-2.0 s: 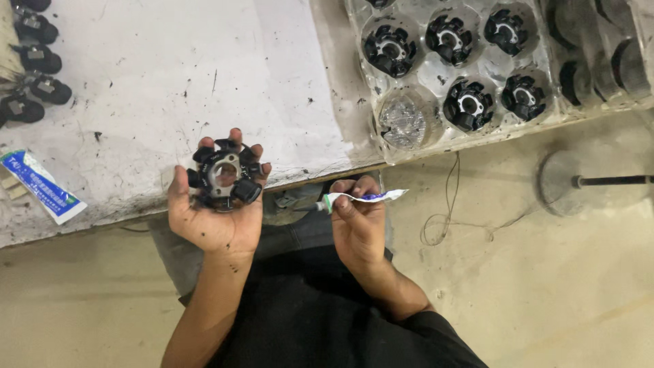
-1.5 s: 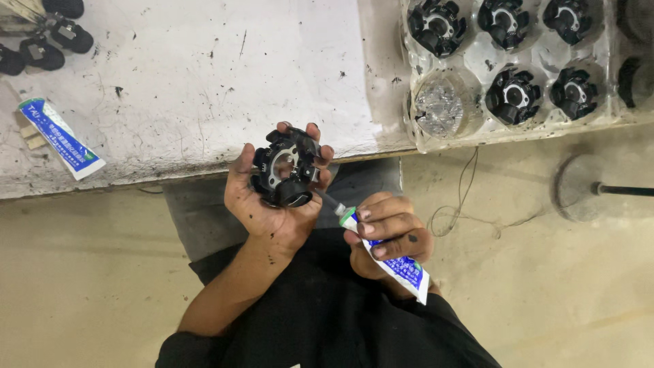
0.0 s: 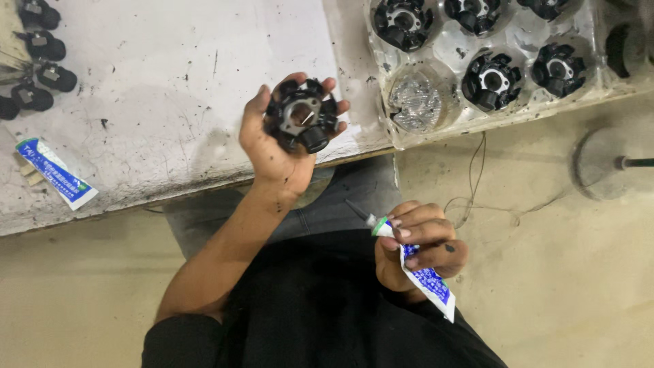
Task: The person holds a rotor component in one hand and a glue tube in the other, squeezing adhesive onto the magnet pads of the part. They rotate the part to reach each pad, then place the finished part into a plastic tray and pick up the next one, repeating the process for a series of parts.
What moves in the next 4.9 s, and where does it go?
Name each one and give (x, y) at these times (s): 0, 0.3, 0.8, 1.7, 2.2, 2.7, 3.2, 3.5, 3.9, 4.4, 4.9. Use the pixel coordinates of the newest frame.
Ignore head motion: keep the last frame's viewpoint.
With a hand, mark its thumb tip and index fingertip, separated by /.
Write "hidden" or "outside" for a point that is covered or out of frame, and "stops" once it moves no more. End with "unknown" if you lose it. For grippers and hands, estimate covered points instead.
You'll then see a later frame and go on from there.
blue and white glue tube: (415, 262) (436, 270) (448, 256) (413, 273) (411, 258) (422, 253) (432, 239) (441, 218) (447, 219) (463, 233) (495, 218)
black rotor with silver hub: (301, 114) (380, 87) (435, 105) (425, 108) stops
black rotor with silver hub: (492, 81) (492, 81) (492, 81) (492, 81) (492, 81) (492, 81) (492, 81) (492, 81) (492, 81) (490, 80) (410, 87)
left hand: (263, 91)/(306, 79) (359, 49)/(371, 49) (430, 75)/(440, 69) (447, 86)/(476, 59) (446, 94)/(459, 65) (468, 111)/(459, 71) (466, 111)/(459, 80) (470, 113)/(461, 83) (479, 123)/(463, 81) (499, 117)/(489, 66) (414, 98)/(393, 95)
right hand: (380, 237)/(411, 254) (409, 244)/(436, 261) (425, 235)/(450, 253) (380, 247)/(409, 270) (375, 231)/(405, 252) (393, 227)/(422, 245) (407, 218)/(433, 230) (422, 203)/(442, 211) (431, 203)/(449, 210) (447, 217)/(466, 225) (486, 197)/(500, 210)

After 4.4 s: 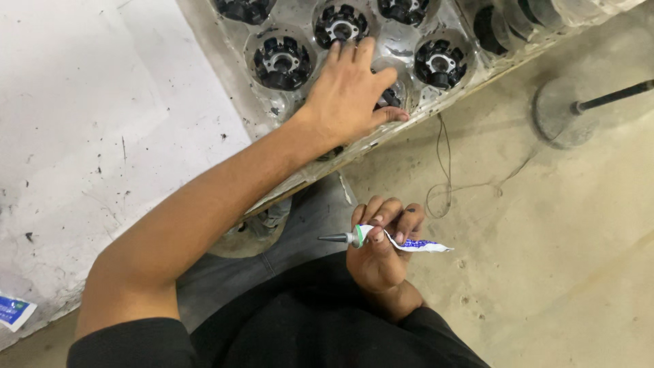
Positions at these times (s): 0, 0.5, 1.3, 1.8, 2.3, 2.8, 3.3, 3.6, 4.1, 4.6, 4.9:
blue and white glue tube: (396, 242) (420, 220) (346, 167) (347, 169) (337, 178) (319, 202) (312, 223) (305, 235) (304, 254) (307, 296) (302, 294)
black rotor with silver hub: (380, 92) (281, 132) (261, 237) (270, 244) (235, 251) (154, 229) (161, 224) (158, 228) (156, 250) (162, 252) (164, 253)
left hand: (406, 119)/(383, 76) (293, 138)/(287, 135) (308, 258)/(232, 204) (319, 267)/(246, 224) (269, 273)/(211, 222) (120, 253)/(137, 183) (116, 239)/(139, 192) (110, 247)/(138, 185) (120, 256)/(144, 208) (151, 260)/(173, 221) (157, 262)/(179, 225)
right hand: (376, 231)/(400, 233) (405, 203)/(424, 210) (331, 151)/(346, 155) (335, 154)/(351, 156) (325, 165)/(340, 166) (304, 193)/(317, 192) (285, 216)/(311, 210) (272, 232)/(302, 224) (272, 246)/(302, 241) (274, 288)/(306, 284) (277, 294)/(304, 286)

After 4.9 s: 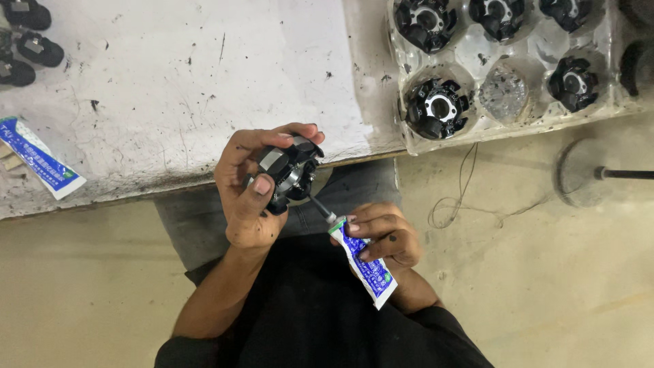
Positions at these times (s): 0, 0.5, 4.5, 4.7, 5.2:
blue and white glue tube: (362, 258) (352, 257) hidden hidden (351, 176)
black rotor with silver hub: (289, 173) (288, 172) (507, 90) stops
black rotor with silver hub: hidden hidden hidden (514, 27) (291, 97)
left hand: (267, 179)/(287, 148) (251, 162)/(286, 137) unknown
right hand: (336, 250)/(366, 251) (324, 244)/(355, 249) (318, 165)/(311, 161) (311, 174)/(308, 166) (335, 175)/(338, 167)

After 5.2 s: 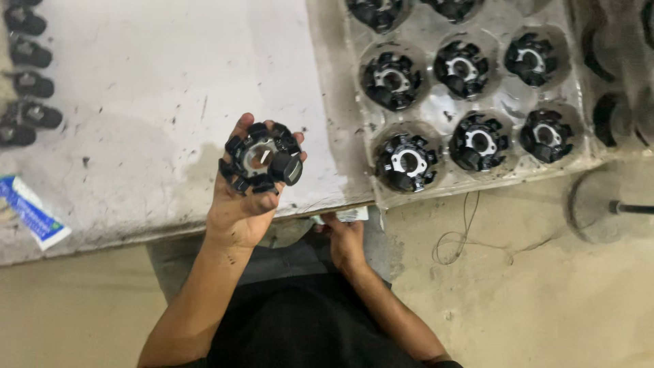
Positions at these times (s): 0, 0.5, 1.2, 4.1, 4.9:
blue and white glue tube: (342, 216) (353, 243) (324, 281) (420, 300) (372, 290)
black rotor with silver hub: (261, 157) (227, 187) (235, 216) hidden hidden
left hand: (273, 203)/(253, 116) (179, 188)/(210, 154) (193, 198)/(234, 181) unknown
right hand: (326, 214)/(330, 206) (320, 240)/(355, 234) (288, 265)/(322, 272) (393, 269)/(417, 290) (339, 265)/(368, 280)

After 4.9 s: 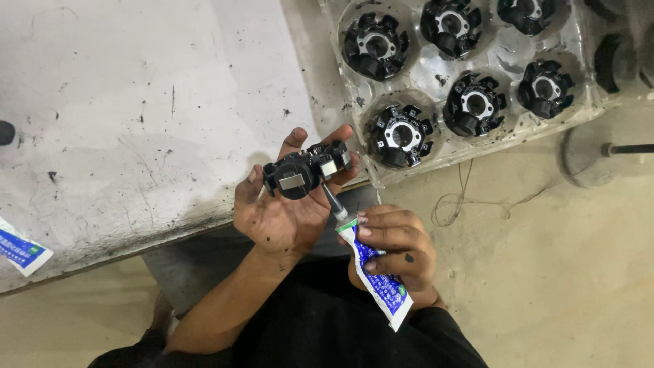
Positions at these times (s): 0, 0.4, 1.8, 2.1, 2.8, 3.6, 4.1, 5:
blue and white glue tube: (376, 271) (361, 275) (437, 268) (430, 260) (424, 250) (397, 260) (383, 263) (415, 260)
black rotor with silver hub: hidden hidden hidden hidden hidden (329, 152) (322, 165) (311, 99)
right hand: (339, 249)/(370, 262) (343, 270)/(356, 262) (402, 240)/(431, 259) (396, 232)/(427, 250) (392, 226)/(420, 242) (367, 247)/(398, 250) (347, 249)/(384, 251) (379, 231)/(410, 243)

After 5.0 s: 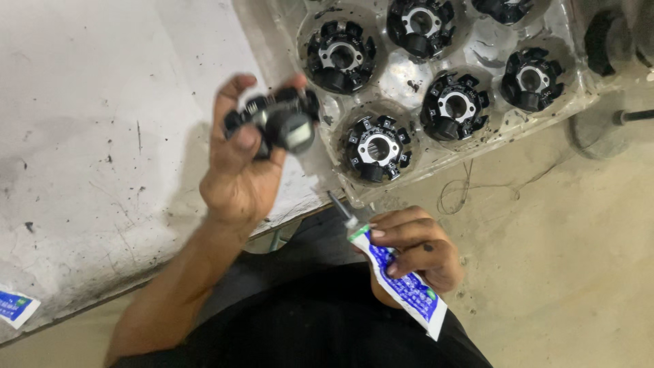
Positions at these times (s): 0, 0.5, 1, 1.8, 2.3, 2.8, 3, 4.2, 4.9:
blue and white glue tube: (399, 280) (405, 255) (412, 259) (412, 276) (394, 273) (326, 324) (324, 318) (348, 310) (408, 272)
black rotor with silver hub: (421, 24) (421, 24) (421, 24) (359, 49) (203, 203) (201, 251) (211, 252) (198, 244) (435, 7)
right hand: (360, 251)/(393, 261) (370, 228)/(401, 242) (374, 232)/(409, 249) (375, 248)/(411, 267) (355, 250)/(393, 257) (289, 309)/(321, 303) (289, 304)/(321, 302) (308, 297)/(345, 295) (368, 250)/(388, 247)

